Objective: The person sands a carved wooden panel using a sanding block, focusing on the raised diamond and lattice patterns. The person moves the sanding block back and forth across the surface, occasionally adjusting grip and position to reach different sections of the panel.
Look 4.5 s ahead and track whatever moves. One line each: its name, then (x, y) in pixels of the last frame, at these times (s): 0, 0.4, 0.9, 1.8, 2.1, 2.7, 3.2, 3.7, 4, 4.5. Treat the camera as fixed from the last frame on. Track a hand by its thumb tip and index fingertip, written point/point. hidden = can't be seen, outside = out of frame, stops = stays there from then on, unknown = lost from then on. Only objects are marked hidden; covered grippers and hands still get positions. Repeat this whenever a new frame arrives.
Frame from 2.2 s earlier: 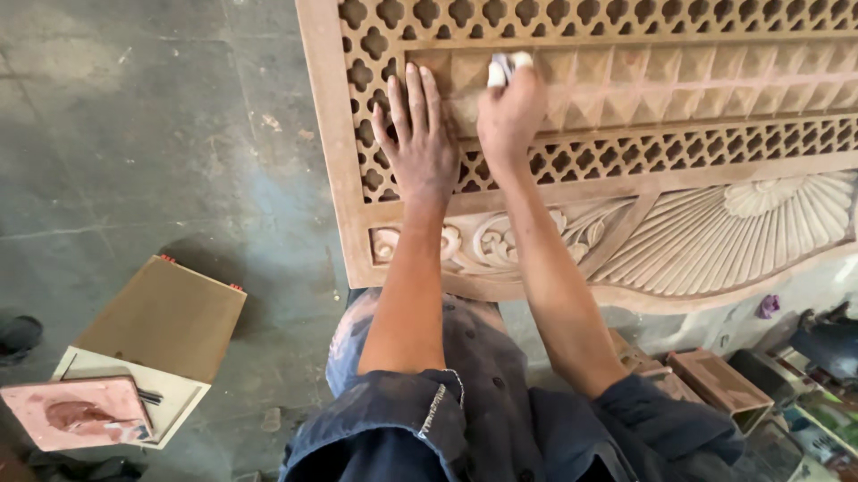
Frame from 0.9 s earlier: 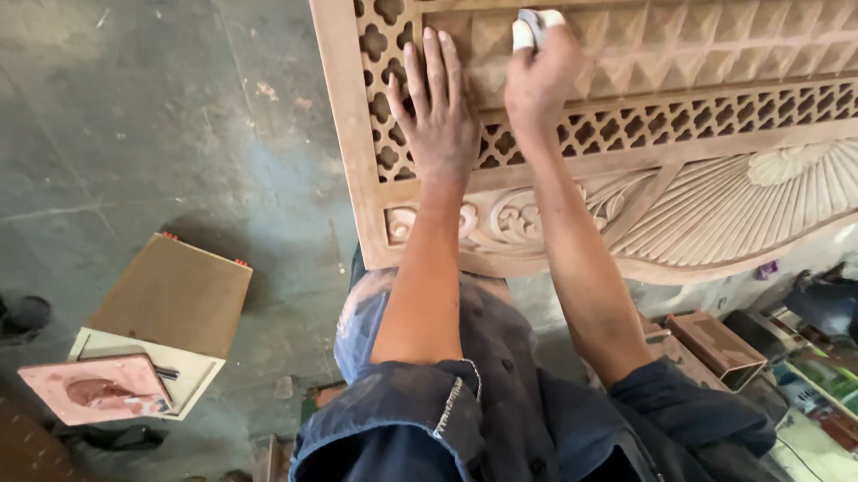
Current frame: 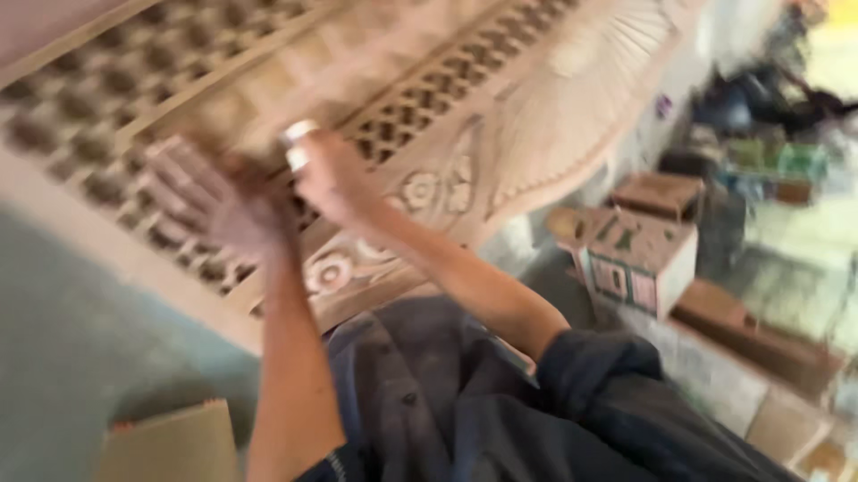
folded grey sandpaper: (287, 139) (289, 143) (299, 143) (265, 164) (236, 163) (262, 182) (252, 166) (254, 172) (265, 177) (255, 171)
left hand: (230, 159)/(177, 137) (239, 164)/(183, 159) (232, 173)/(184, 160) (235, 195)/(176, 168) (226, 220)/(160, 192) (242, 221)/(178, 198) (238, 220)/(175, 192) (235, 217)/(173, 191) (238, 210)/(169, 186) (233, 215)/(169, 188)
right hand: (315, 163)/(306, 139) (307, 172)/(293, 140) (321, 158)/(307, 136) (252, 160)/(254, 152) (255, 175)/(255, 170) (265, 183)/(259, 167) (261, 185)/(264, 180) (263, 183)/(260, 173) (265, 184)/(265, 176) (257, 173)/(257, 160)

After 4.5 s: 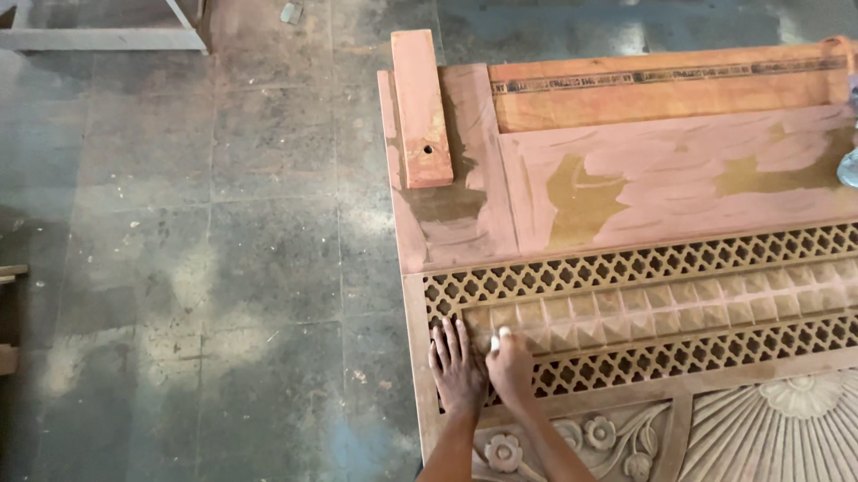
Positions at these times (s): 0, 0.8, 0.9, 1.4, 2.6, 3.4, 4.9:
right hand: (494, 337)/(499, 329) (500, 338)/(504, 334) (502, 334)/(505, 331) (498, 330)/(501, 329) (497, 349)/(501, 341) (513, 349)/(516, 336) (526, 337)/(522, 340)

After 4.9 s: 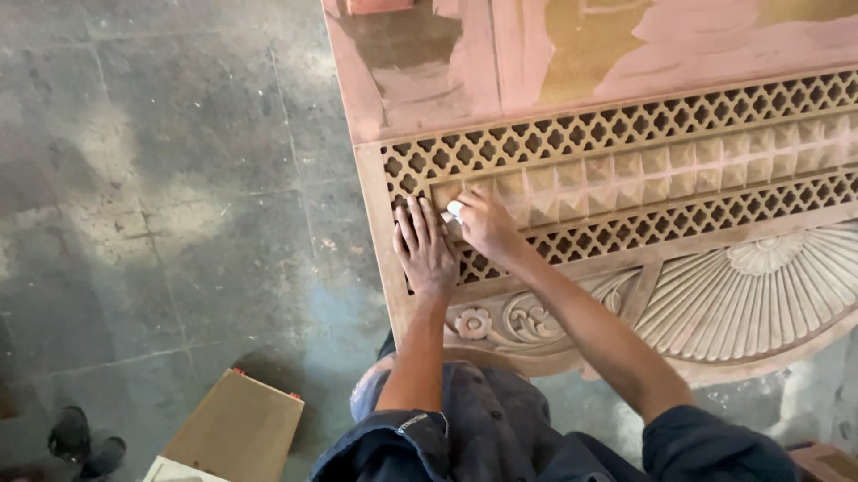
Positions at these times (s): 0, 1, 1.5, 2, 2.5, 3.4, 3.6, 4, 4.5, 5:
folded grey sandpaper: (449, 214) (704, 191) (722, 308) (704, 285) (588, 205) (494, 207) (423, 222) (438, 217) (537, 198) (598, 185)
left hand: (441, 226)/(422, 199) (441, 230)/(418, 202) (598, 209)/(561, 189) (535, 247)/(527, 219) (422, 225)/(387, 209) unknown
right hand: (481, 220)/(477, 222) (701, 208)/(699, 199) (726, 292)/(729, 284) (694, 283)/(694, 272) (600, 209)/(584, 204) (488, 212)/(473, 210) (458, 219)/(452, 223) (462, 217)/(447, 217) (543, 205)/(523, 200) (587, 194)/(574, 191)

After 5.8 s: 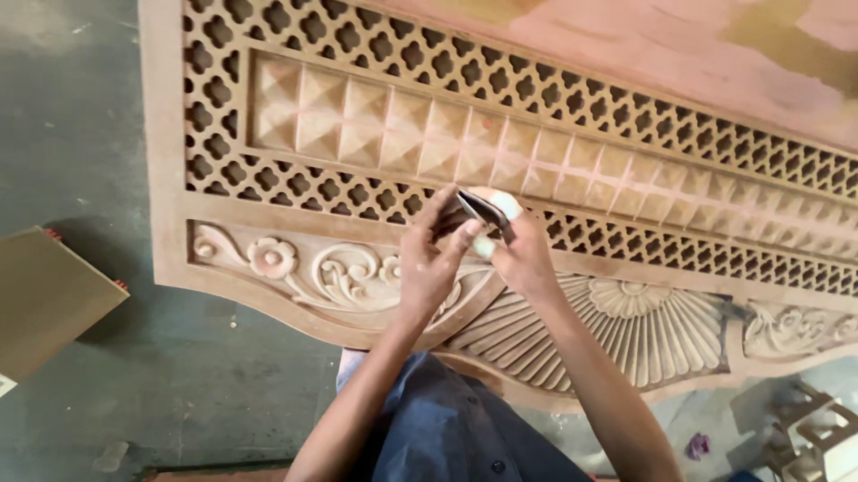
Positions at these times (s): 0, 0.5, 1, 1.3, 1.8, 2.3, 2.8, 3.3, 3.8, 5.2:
folded grey sandpaper: (481, 213) (478, 224) (458, 184) (467, 168) (454, 168) (447, 174) (539, 194) (513, 183) (562, 214) (520, 176)
left hand: (473, 225)/(459, 189) (453, 237)/(456, 220) (456, 213)/(456, 202) (389, 176)/(378, 166) (352, 160)/(330, 142) (345, 158)/(325, 136) (347, 160)/(325, 138) (343, 150)/(321, 127) (543, 213)/(524, 182) (506, 173)/(531, 159)
right hand: (475, 229)/(474, 192) (477, 233)/(472, 204) (465, 184)/(463, 178) (471, 173)/(459, 165) (456, 175)/(446, 164) (447, 181)/(440, 177) (523, 196)/(515, 192) (520, 192)/(513, 190) (592, 207)/(604, 189) (681, 227)/(705, 234)

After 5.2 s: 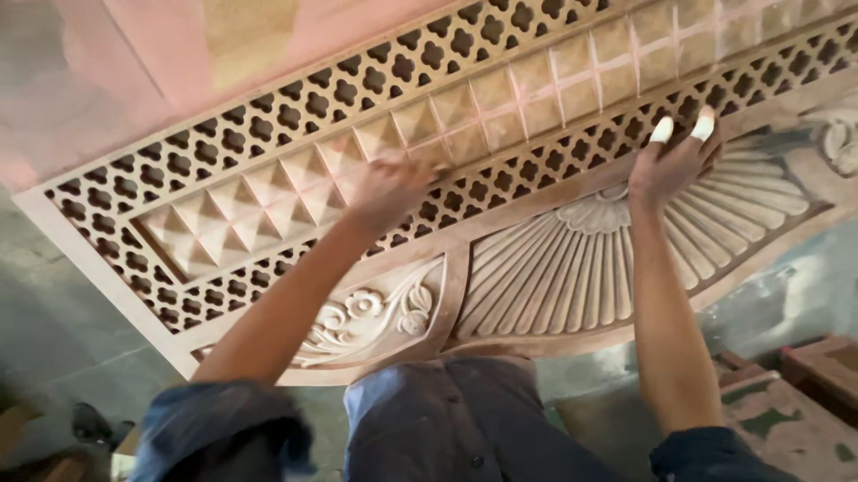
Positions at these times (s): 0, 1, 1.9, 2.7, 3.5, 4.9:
folded grey sandpaper: (437, 174) (528, 123) (457, 163) (438, 395) outside outside
left hand: (422, 180)/(437, 152) (504, 129)/(517, 107) (461, 163)/(451, 167) (435, 398)/(441, 376) outside outside
right hand: (673, 107)/(716, 94) (643, 115)/(692, 110) (629, 121)/(679, 110) (519, 307)/(504, 280) outside outside

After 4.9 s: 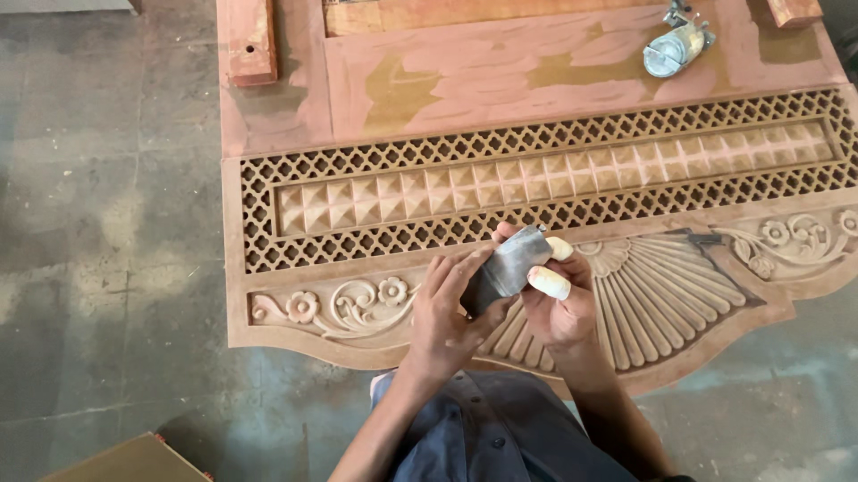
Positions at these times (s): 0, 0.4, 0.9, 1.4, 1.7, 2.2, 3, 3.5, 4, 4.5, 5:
folded grey sandpaper: (507, 268) (511, 275) (500, 248) (491, 245) (486, 246) (493, 246) (500, 288) (518, 251) (507, 258) (509, 265) (512, 263)
left hand: (507, 304)/(485, 249) (519, 315)/(491, 256) (496, 287)/(467, 235) (500, 286)/(473, 239) (493, 286)/(465, 246) (446, 270)/(455, 271) (455, 272)/(466, 276) (508, 293)/(497, 260) (503, 288)/(480, 259) (503, 296)/(487, 271) (500, 287)/(487, 272)
right hand: (534, 278)/(531, 245) (527, 285)/(534, 239) (519, 275)/(516, 243) (502, 269)/(504, 248) (501, 271)/(503, 254) (516, 260)/(524, 249) (516, 298)/(506, 267) (522, 272)/(523, 257) (520, 274)/(521, 250) (521, 280)/(516, 258) (520, 274)/(518, 251)

